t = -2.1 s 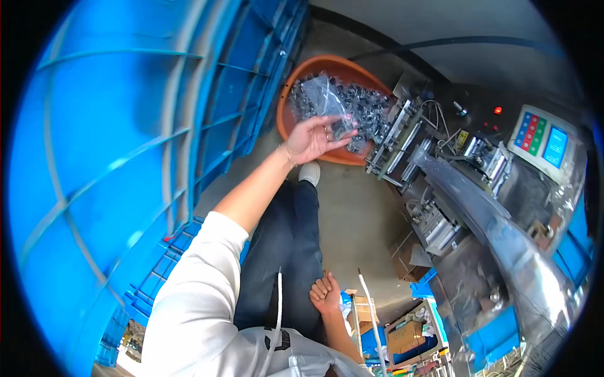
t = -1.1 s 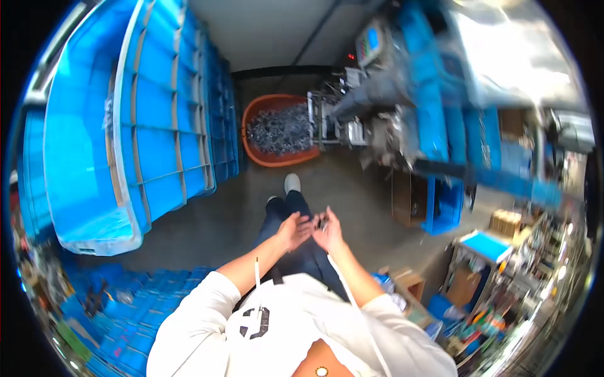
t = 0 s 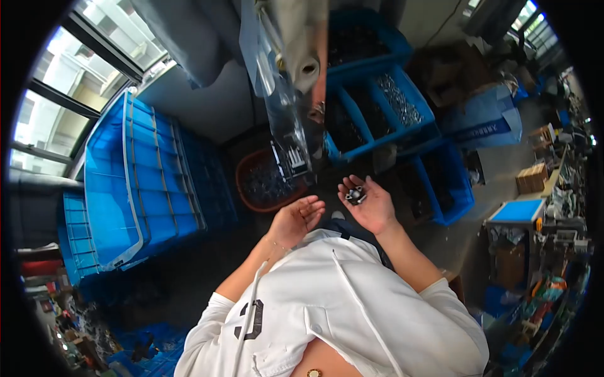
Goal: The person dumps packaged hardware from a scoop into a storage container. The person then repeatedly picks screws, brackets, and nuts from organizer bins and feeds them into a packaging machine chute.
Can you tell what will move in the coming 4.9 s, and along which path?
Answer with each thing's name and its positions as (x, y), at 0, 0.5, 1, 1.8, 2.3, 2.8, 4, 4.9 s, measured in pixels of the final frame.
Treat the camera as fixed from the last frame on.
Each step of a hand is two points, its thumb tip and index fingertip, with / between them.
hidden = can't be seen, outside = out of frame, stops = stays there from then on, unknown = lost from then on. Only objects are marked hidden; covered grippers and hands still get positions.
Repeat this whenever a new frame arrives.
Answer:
left hand: (304, 202)/(315, 199) (342, 201)/(335, 179) (326, 182)/(322, 149) (324, 203)/(312, 178) (298, 253)/(288, 247) (327, 186)/(333, 191) (269, 246)/(273, 249) (248, 234)/(243, 232)
right hand: (369, 176)/(354, 177) (280, 87)/(281, 101) (367, 79)/(356, 83) (297, 105)/(291, 104) (286, 102)/(280, 101) (383, 100)/(381, 98) (353, 117)/(356, 113) (304, 222)/(313, 217)

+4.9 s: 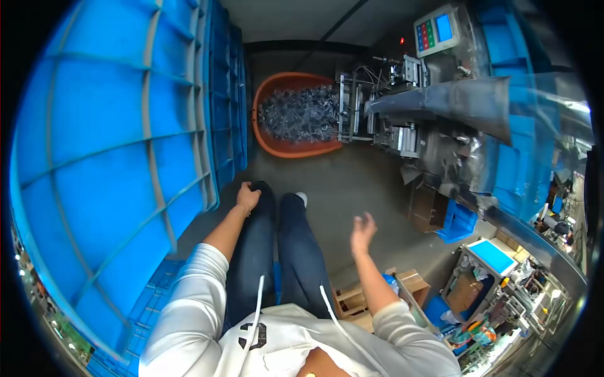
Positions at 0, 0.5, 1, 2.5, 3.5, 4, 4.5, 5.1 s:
orange plastic scoop: (297, 115) (297, 115) (297, 115) (303, 145) (381, 283) (458, 315) (496, 237) (497, 225)
pile of bagged hardware packets: (298, 114) (298, 112) (289, 113) (290, 133) (352, 254) (425, 296) (461, 202) (467, 130)
left hand: (258, 192)/(249, 184) (270, 157)/(269, 152) (278, 161)/(279, 157) (276, 109)/(275, 92) (368, 237)/(356, 231) (444, 283)/(435, 288) (477, 222)/(474, 227) (482, 219)/(482, 224)
right hand: (357, 218)/(368, 213) (311, 119)/(322, 120) (305, 124)/(314, 120) (308, 172)/(305, 172) (377, 314)/(386, 311) (464, 325)/(470, 319) (510, 221)/(509, 213) (505, 203)/(501, 200)

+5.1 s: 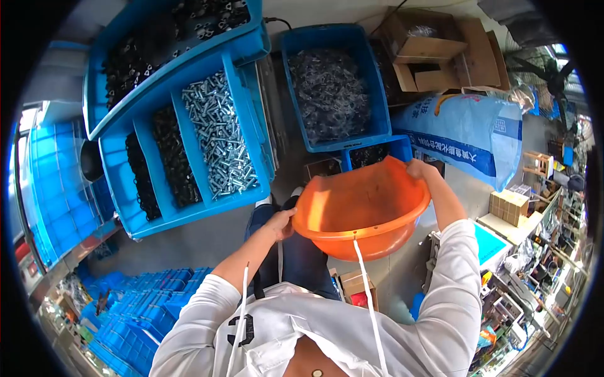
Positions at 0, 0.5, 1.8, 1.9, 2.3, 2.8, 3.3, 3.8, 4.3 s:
orange plastic scoop: (361, 207) (333, 232) (175, 179) (172, 171) (177, 149) (163, 164) stops
left hand: (297, 205)/(302, 212) (265, 206)/(268, 215) (184, 303)/(186, 303) (180, 297)/(181, 297) (158, 268)/(160, 268) (146, 266)/(148, 266) (131, 241)/(132, 241) (181, 272)/(184, 269) (237, 295)/(238, 295)
right hand: (405, 169)/(404, 167) (392, 191)/(398, 194) (190, 198)/(195, 196) (185, 190)/(190, 188) (188, 173)/(191, 175) (76, 255)/(86, 258) unknown

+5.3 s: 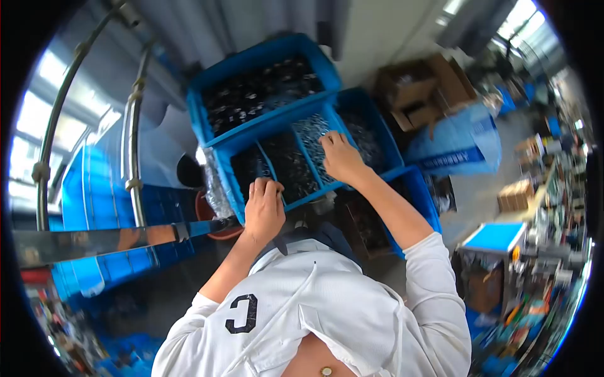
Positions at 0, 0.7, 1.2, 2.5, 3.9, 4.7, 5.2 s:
handful of screws, brackets and nuts: hidden hidden hidden hidden (284, 89) (313, 110) (327, 147)
left hand: (276, 194)/(278, 187) (268, 191)/(267, 191) (264, 190)/(264, 190) (256, 173)/(255, 173) (287, 166)/(288, 166) (290, 150)/(286, 146) (315, 147)/(315, 137)
right hand: (328, 157)/(323, 142) (321, 161)/(319, 160) (325, 152)/(326, 155) (299, 168)/(298, 169) (283, 86)/(284, 94) (308, 104)/(305, 109) (325, 136)/(318, 138)

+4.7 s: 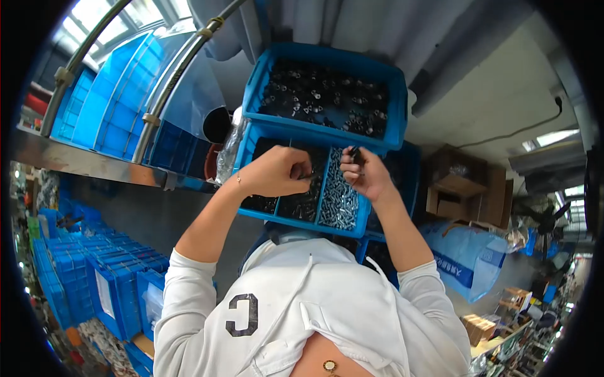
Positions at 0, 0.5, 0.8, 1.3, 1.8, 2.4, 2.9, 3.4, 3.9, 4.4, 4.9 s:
handful of screws, brackets and nuts: (356, 156) (345, 193) (319, 171) hidden hidden hidden hidden hidden hidden hidden hidden
handful of screws, brackets and nuts: hidden hidden hidden hidden hidden (343, 195) (328, 194) (348, 165) (366, 138) (335, 193) (290, 140)
left hand: (304, 184)/(304, 177) (329, 194)/(336, 185) (241, 214)/(241, 210) (212, 206)/(208, 178) (266, 188)/(270, 185) (254, 173)/(261, 168) (310, 180)/(307, 177) (265, 183)/(268, 187) (275, 173)/(275, 172) (325, 192)/(334, 184) (223, 203)/(225, 191)
right hand: (355, 147)/(349, 151) (351, 182)/(343, 180) (322, 155)/(315, 156) (217, 104)/(217, 92) (337, 201)/(335, 186) (345, 190)/(344, 187) (328, 191)/(336, 212) (337, 102)/(345, 99) (368, 128)/(358, 130) (344, 171)/(331, 169) (291, 126)/(281, 128)

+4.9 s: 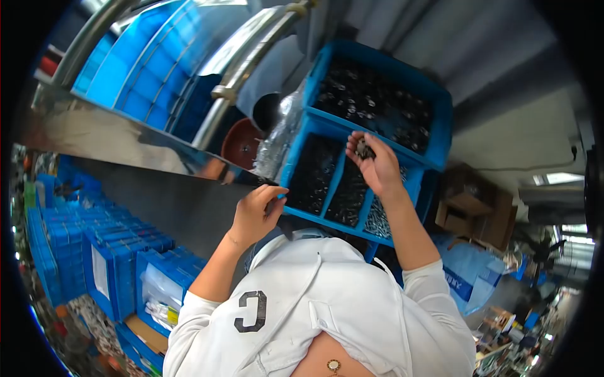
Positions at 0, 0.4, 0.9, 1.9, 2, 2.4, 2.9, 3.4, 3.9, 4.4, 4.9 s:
handful of screws, brackets and nuts: hidden hidden hidden hidden (396, 200) (390, 194) (394, 153) (395, 115) (406, 119) (399, 195) (394, 206)
left hand: (282, 203)/(286, 190) (252, 201)/(260, 173) (195, 35)/outside outside (207, 46)/(204, 45) (225, 29)/(226, 18) (232, 141)/(224, 133) (309, 188)/(314, 184) (315, 180)/(322, 180) (316, 190)/(317, 189) (365, 174)/(360, 175)
right hand: (367, 135)/(355, 134) (259, 89)/(258, 72) (383, 209)/(398, 188) (388, 205)/(388, 202) (399, 208)/(398, 203) (392, 200)/(390, 196) (379, 195)/(381, 195) (396, 115)/(397, 124) (404, 115)/(398, 124) (399, 182)/(396, 188) (402, 192)/(396, 195)

